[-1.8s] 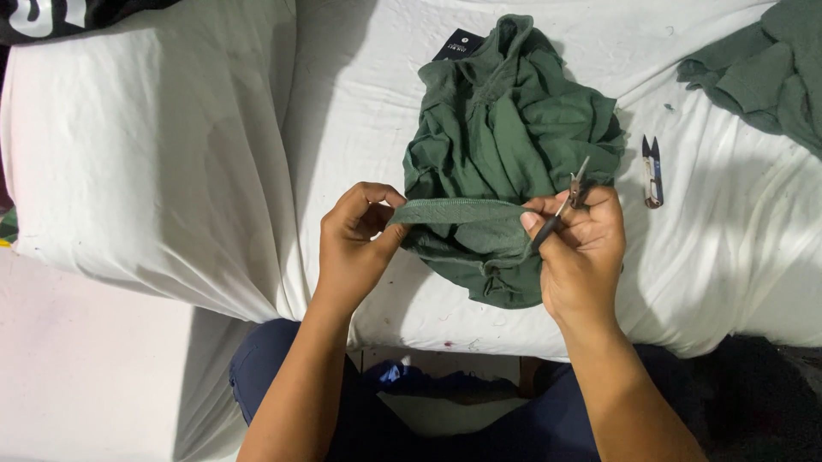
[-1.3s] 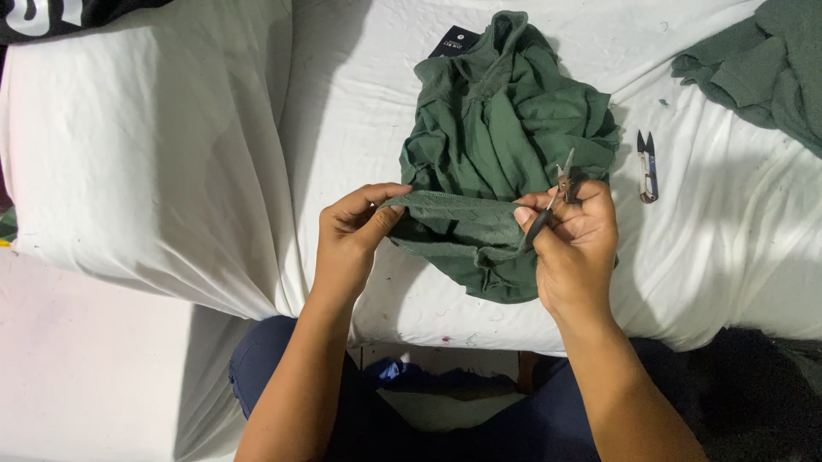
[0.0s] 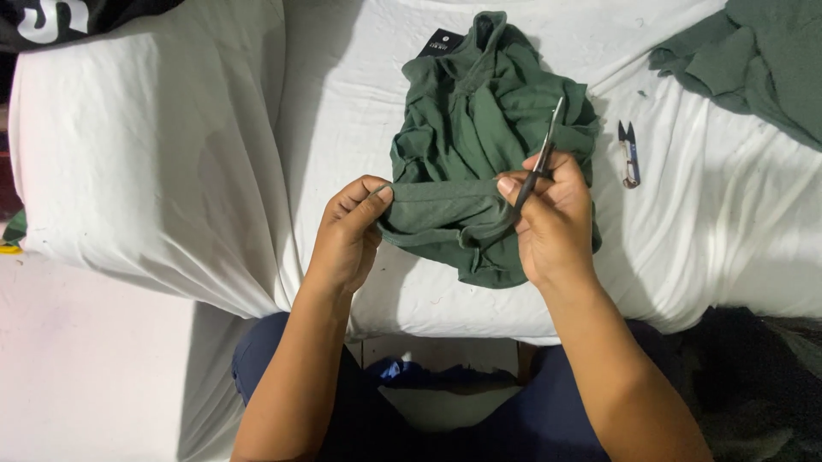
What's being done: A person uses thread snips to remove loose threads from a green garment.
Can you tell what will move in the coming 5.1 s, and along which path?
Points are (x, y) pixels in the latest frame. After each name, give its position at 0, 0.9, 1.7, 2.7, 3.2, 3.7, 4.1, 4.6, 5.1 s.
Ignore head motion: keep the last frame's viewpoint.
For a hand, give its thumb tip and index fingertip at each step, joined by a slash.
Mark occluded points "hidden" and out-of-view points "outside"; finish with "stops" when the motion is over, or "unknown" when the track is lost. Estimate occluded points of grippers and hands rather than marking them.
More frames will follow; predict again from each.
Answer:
black-handled scissors: (543, 154) (466, 225) (530, 189) (536, 197) (493, 192) (501, 244) (471, 216) (499, 188) (510, 217)
left hand: (389, 191)/(399, 198) (360, 192)/(370, 168) (377, 190)/(368, 179) (400, 193)/(393, 196) (387, 197)/(380, 180) (357, 187)/(357, 172) (373, 204)/(381, 191) (430, 253)/(417, 217) (400, 206)/(405, 169)
right hand: (503, 181)/(530, 167) (457, 245)/(485, 211) (505, 201)/(545, 179) (483, 227)/(504, 199) (474, 213)/(508, 187) (460, 283)/(479, 245) (448, 228)/(480, 207) (471, 210)/(494, 195) (476, 237)/(501, 209)

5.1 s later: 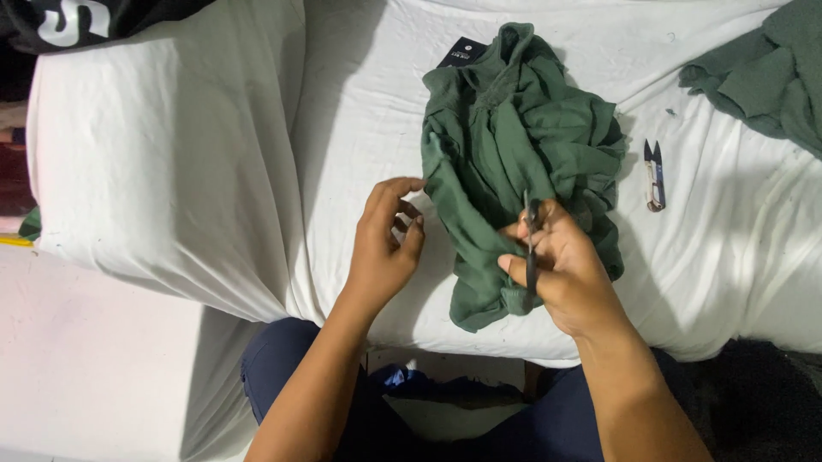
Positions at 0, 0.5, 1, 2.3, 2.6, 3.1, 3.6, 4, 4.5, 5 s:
green shirt with hang tag: (514, 169) (512, 170) (505, 176) (507, 176) (506, 178) (507, 179) (503, 180) (509, 181) (511, 181) (523, 189)
black-handled scissors: (530, 239) (493, 256) (513, 208) (442, 233) (476, 248) (459, 193) (552, 224) (472, 219) (520, 229) (557, 238)
left hand: (417, 220)/(425, 184) (444, 235)/(431, 203) (396, 208)/(405, 209) (425, 212)/(428, 198) (409, 189)/(420, 177) (406, 197)/(417, 210) (395, 200)/(401, 212) (424, 208)/(425, 222) (427, 205)/(427, 216) (437, 213)/(435, 150)
right hand: (495, 257)/(521, 229) (457, 273)/(479, 244) (486, 227)/(508, 214) (449, 229)/(451, 220) (452, 258)/(474, 239) (463, 199)/(477, 186) (503, 227)/(533, 213) (455, 229)/(486, 210) (461, 241)/(513, 212) (517, 278)/(530, 236)

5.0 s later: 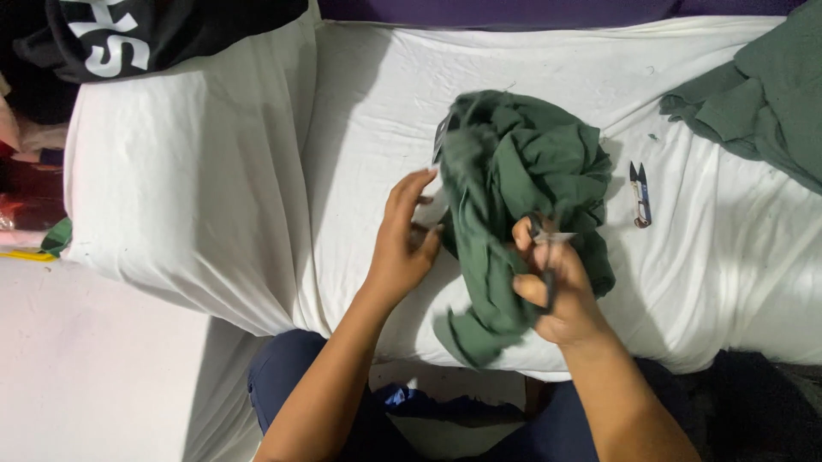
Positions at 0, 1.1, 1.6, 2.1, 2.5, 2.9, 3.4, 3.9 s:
green shirt with hang tag: (514, 205) (474, 209) (477, 202) (468, 200) (466, 198) (460, 203) stops
black-handled scissors: (546, 250) (588, 196) (548, 232) (512, 233) (506, 235) (527, 239) (497, 237) (483, 253)
left hand: (436, 228)/(434, 171) (419, 224)/(408, 195) (497, 251)/(481, 207) (471, 246)/(469, 237) (471, 239)/(461, 230) (451, 234)/(442, 228) (447, 236)/(433, 229) (449, 240)/(436, 231)
right hand: (510, 287)/(522, 249) (552, 196)/(589, 186) (516, 234)/(550, 219) (500, 242)/(518, 229) (484, 247)/(511, 228) (499, 275)/(538, 197) (500, 271)/(529, 245) (498, 284)/(523, 262)

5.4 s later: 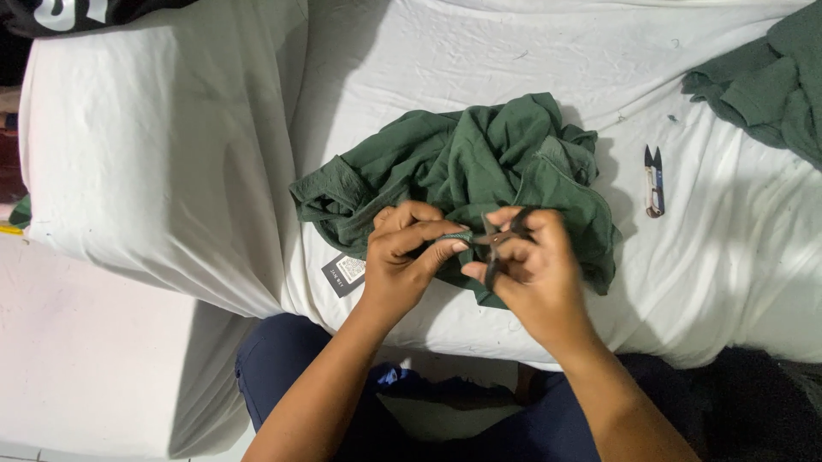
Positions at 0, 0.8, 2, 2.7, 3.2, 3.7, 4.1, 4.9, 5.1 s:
green shirt with hang tag: (460, 190) (463, 193) (452, 193) (448, 194) (448, 195) (445, 196) (444, 198) (464, 193) (463, 193)
black-handled scissors: (495, 240) (595, 199) (462, 235) (456, 233) (452, 234) (454, 233) (481, 233) (505, 213) (503, 220)
left hand: (464, 241)/(460, 228) (411, 226)/(399, 175) (392, 197)/(406, 201) (416, 229)/(402, 200) (418, 235)/(402, 204) (417, 234)/(400, 200) (419, 231)/(410, 201) (454, 236)/(443, 223) (443, 228)/(435, 222)
right hand: (466, 269)/(502, 226) (546, 211)/(582, 201) (473, 253)/(496, 243) (467, 259)/(490, 245) (463, 256)/(486, 249) (466, 255)/(483, 247) (460, 237)/(498, 236) (476, 226)/(500, 215) (474, 226)/(503, 216)

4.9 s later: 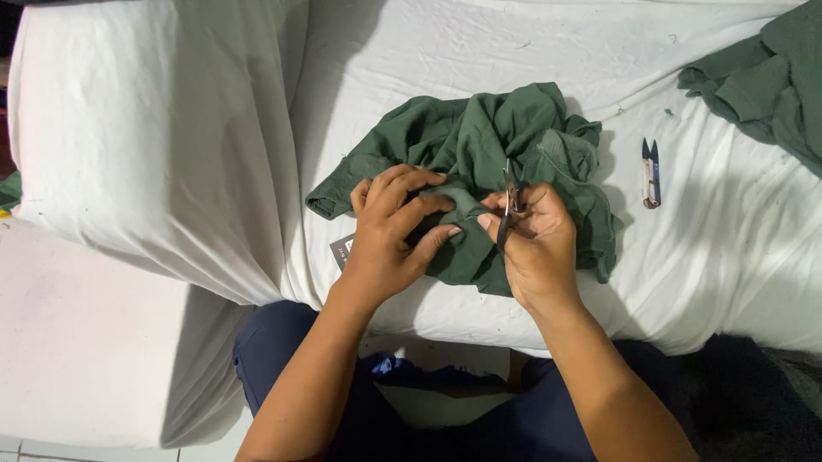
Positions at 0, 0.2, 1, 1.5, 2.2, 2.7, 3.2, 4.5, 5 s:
black-handled scissors: (509, 203) (508, 209) (497, 223) (473, 222) (490, 236) (460, 237) (485, 217) (467, 222) (484, 217)
left hand: (461, 224)/(450, 210) (450, 216)/(442, 209) (439, 209)/(440, 211) (455, 221)/(454, 216) (451, 218)/(452, 218) (455, 223)/(450, 227) (454, 222)/(449, 227) (425, 203)/(423, 210) (423, 202)/(420, 210)
right hand: (480, 215)/(504, 204) (479, 215)/(507, 205) (470, 228)/(497, 215) (464, 226)/(490, 213) (469, 226)/(499, 215) (469, 222)/(482, 220) (481, 221)/(503, 210) (469, 245)/(502, 241) (476, 240)/(506, 231)

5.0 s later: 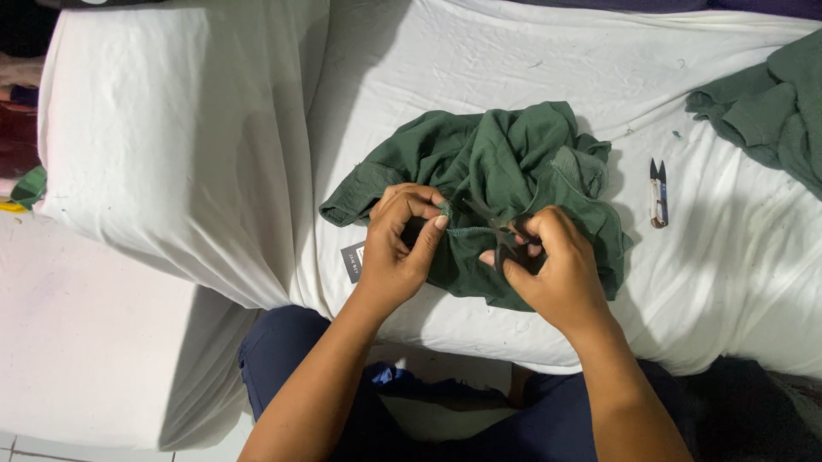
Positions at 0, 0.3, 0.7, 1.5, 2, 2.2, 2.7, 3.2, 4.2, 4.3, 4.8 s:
green shirt with hang tag: (482, 196) (483, 197) (491, 196) (496, 199) stops
black-handled scissors: (501, 230) (513, 226) (524, 224) (569, 218) (571, 218) (567, 221) (556, 223) (559, 226) (629, 190) (632, 190) (598, 198)
left hand: (444, 212)/(440, 220) (451, 217)/(447, 221) (461, 225)/(468, 210) (437, 220)/(438, 206) (452, 231)/(452, 208) (453, 227)/(452, 216) (460, 228)/(447, 215) (462, 228)/(453, 221) (391, 186)/(393, 184) (388, 183)/(385, 187) (392, 186)/(390, 176)
right hand: (492, 252)/(522, 244) (497, 236)/(531, 238) (498, 226)/(520, 218) (527, 219)/(553, 214) (527, 223)/(555, 216) (524, 224)/(551, 218) (514, 225)/(543, 217) (515, 223)/(542, 216) (571, 206)/(590, 211) (574, 206)/(592, 210) (554, 205)/(576, 208)

